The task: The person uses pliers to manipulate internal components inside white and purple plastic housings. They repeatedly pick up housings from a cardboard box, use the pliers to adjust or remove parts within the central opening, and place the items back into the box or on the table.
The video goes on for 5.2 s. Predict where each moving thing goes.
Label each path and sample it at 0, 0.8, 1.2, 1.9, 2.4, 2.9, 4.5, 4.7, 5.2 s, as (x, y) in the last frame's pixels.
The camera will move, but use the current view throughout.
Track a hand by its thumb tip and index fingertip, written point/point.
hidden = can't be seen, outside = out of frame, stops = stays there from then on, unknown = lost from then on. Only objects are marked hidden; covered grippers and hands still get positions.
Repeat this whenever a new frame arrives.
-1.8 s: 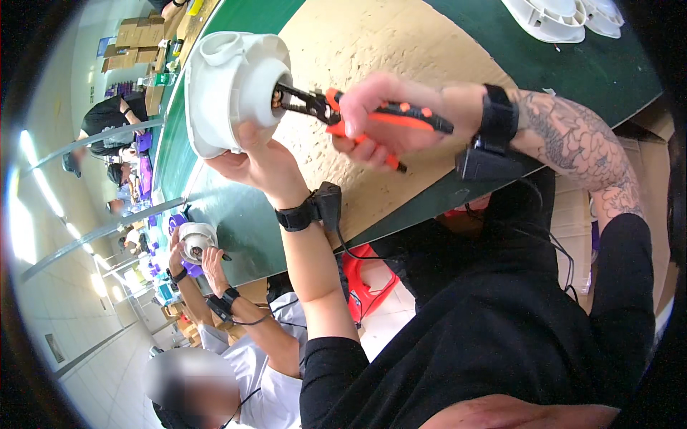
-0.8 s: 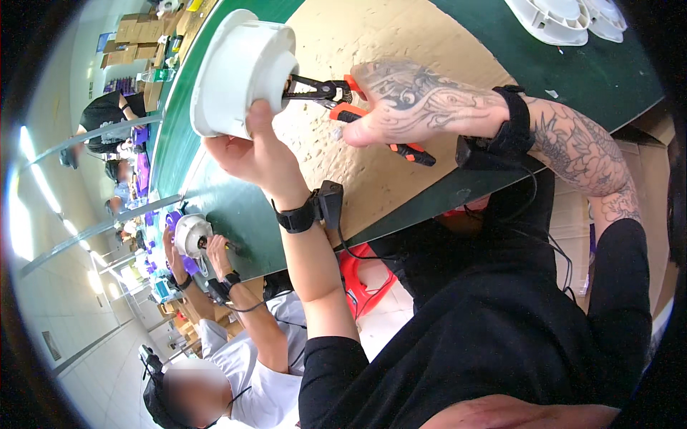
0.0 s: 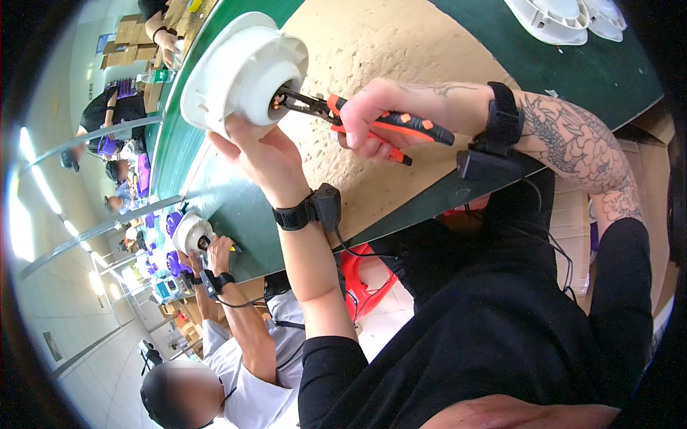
white plastic housing: (245, 75) (253, 67) (261, 72) (267, 79) (263, 84) (254, 83) (242, 79) stops
orange and black pliers: (354, 116) (357, 104) (359, 112) (356, 111) (357, 113) (358, 114) (356, 98) stops
left hand: (236, 110)/(215, 103) (250, 98)/(223, 104) (250, 98)/(225, 101) (246, 100)/(226, 102) (249, 98)/(223, 102) (233, 113)/(214, 111) (256, 100)/(212, 99) (245, 109)/(206, 105) (246, 108)/(209, 103)
right hand: (338, 126)/(350, 145) (348, 141)/(373, 118) (338, 136)/(354, 141) (338, 137)/(353, 140) (335, 142)/(357, 138) (335, 129)/(351, 135) (358, 124)/(375, 97) (345, 127)/(362, 135) (340, 117)/(352, 131)

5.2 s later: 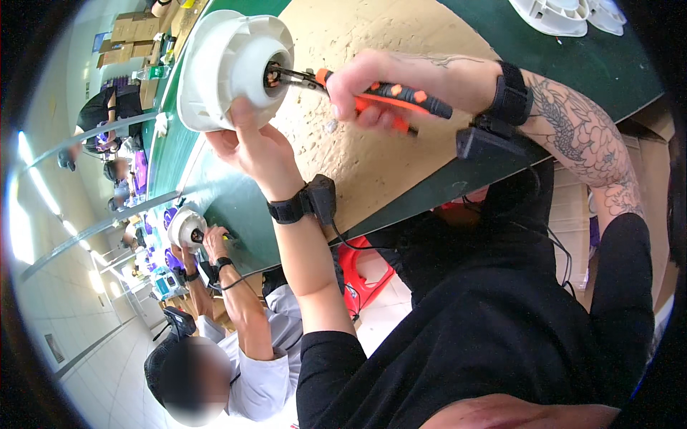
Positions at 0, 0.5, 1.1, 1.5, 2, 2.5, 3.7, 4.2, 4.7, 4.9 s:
left hand: (239, 99)/(202, 95) (238, 99)/(201, 93) (235, 99)/(206, 91) (239, 99)/(206, 98) (231, 106)/(193, 103) (243, 95)/(198, 103) (238, 100)/(199, 99) (250, 89)/(203, 88) (248, 93)/(199, 91) (230, 108)/(201, 99)
right hand: (334, 106)/(347, 121) (338, 122)/(363, 119) (334, 94)/(336, 119) (333, 123)/(354, 122) (335, 131)/(361, 120) (351, 113)/(374, 91) (337, 129)/(363, 125) (347, 117)/(369, 93) (349, 113)/(362, 64) (338, 116)/(349, 132)

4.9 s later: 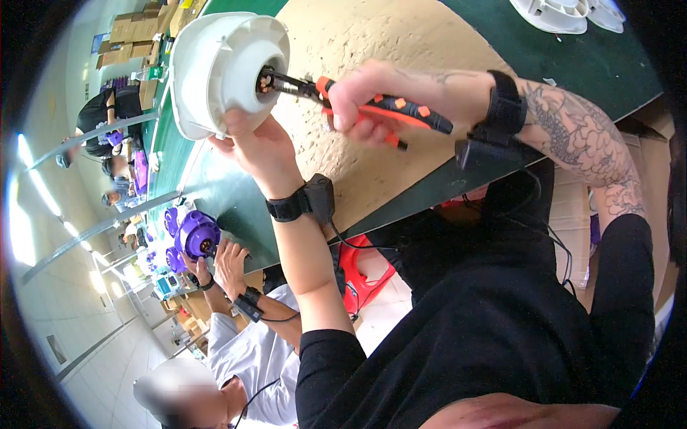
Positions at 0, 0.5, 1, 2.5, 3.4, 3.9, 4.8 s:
white plastic housing: (229, 73) (230, 65) (233, 65) (259, 51) (278, 48) (282, 51) (273, 46)
orange and black pliers: (349, 100) (348, 89) (350, 103) (357, 51) (365, 48) (366, 50) (375, 48)
left hand: (231, 108)/(201, 100) (239, 99)/(205, 95) (243, 101)/(216, 93) (258, 81)/(239, 75) (260, 76)/(255, 66) (259, 77)/(264, 65) (279, 72)/(260, 69)
right hand: (339, 116)/(349, 131) (344, 124)/(363, 85) (334, 136)/(356, 128) (360, 65)/(371, 25) (368, 64)/(372, 23) (369, 66)/(374, 23) (377, 66)/(387, 24)

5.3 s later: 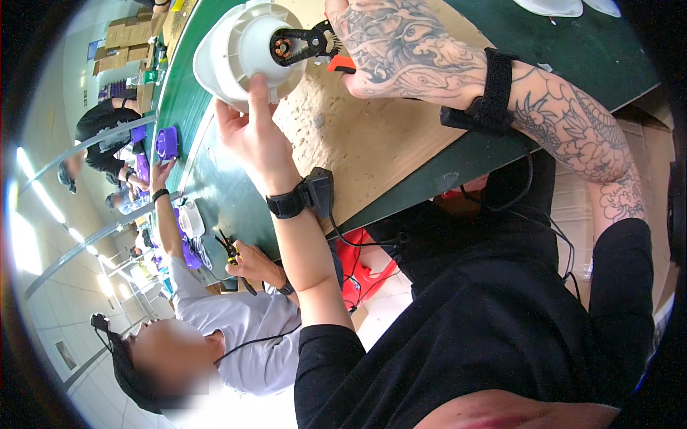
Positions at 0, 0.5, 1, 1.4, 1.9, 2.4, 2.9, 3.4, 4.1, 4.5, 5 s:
white plastic housing: (250, 56) (255, 56) (254, 53) (221, 64) (214, 81) (217, 82) (217, 82) (217, 86) (223, 73) (226, 68) (238, 79)
orange and black pliers: (343, 47) (341, 53) (349, 56) (332, 71) (326, 86) stops
left hand: (255, 80)/(237, 74) (252, 83)/(238, 77) (261, 77)/(242, 73) (245, 91)/(209, 89) (228, 105)/(189, 104) (225, 109)/(196, 107) (231, 107)/(196, 108) (229, 107)/(189, 111) (237, 96)/(201, 93) (239, 93)/(205, 90) (231, 98)/(200, 100)
right hand: (346, 62)/(350, 22) (348, 60)/(353, 30) (353, 67)/(362, 50) (311, 95)/(326, 90) (314, 111)/(335, 116) (304, 115)/(331, 121) (307, 115)/(323, 117) (314, 122)/(336, 103) (305, 112)/(335, 107) (312, 114)/(340, 103) (320, 116)/(349, 95)

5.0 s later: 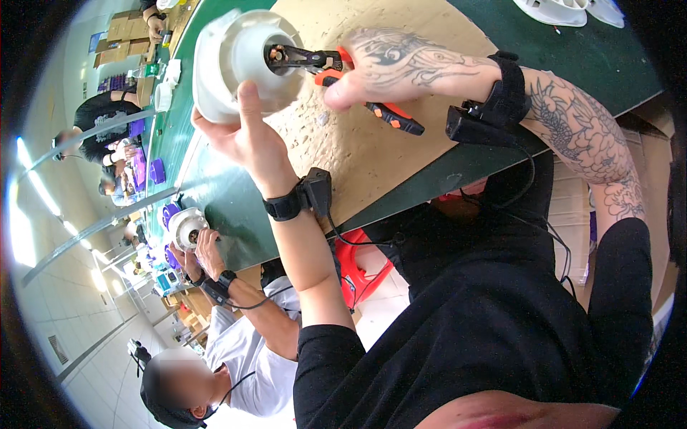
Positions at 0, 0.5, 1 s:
white plastic housing: (249, 64) (233, 77) (230, 65)
orange and black pliers: (343, 77) (342, 92) (343, 84)
left hand: (241, 83)/(207, 84) (226, 104)/(188, 98) (225, 94)/(192, 87)
right hand: (335, 106)/(364, 88) (317, 102)/(339, 115) (328, 103)/(340, 119)

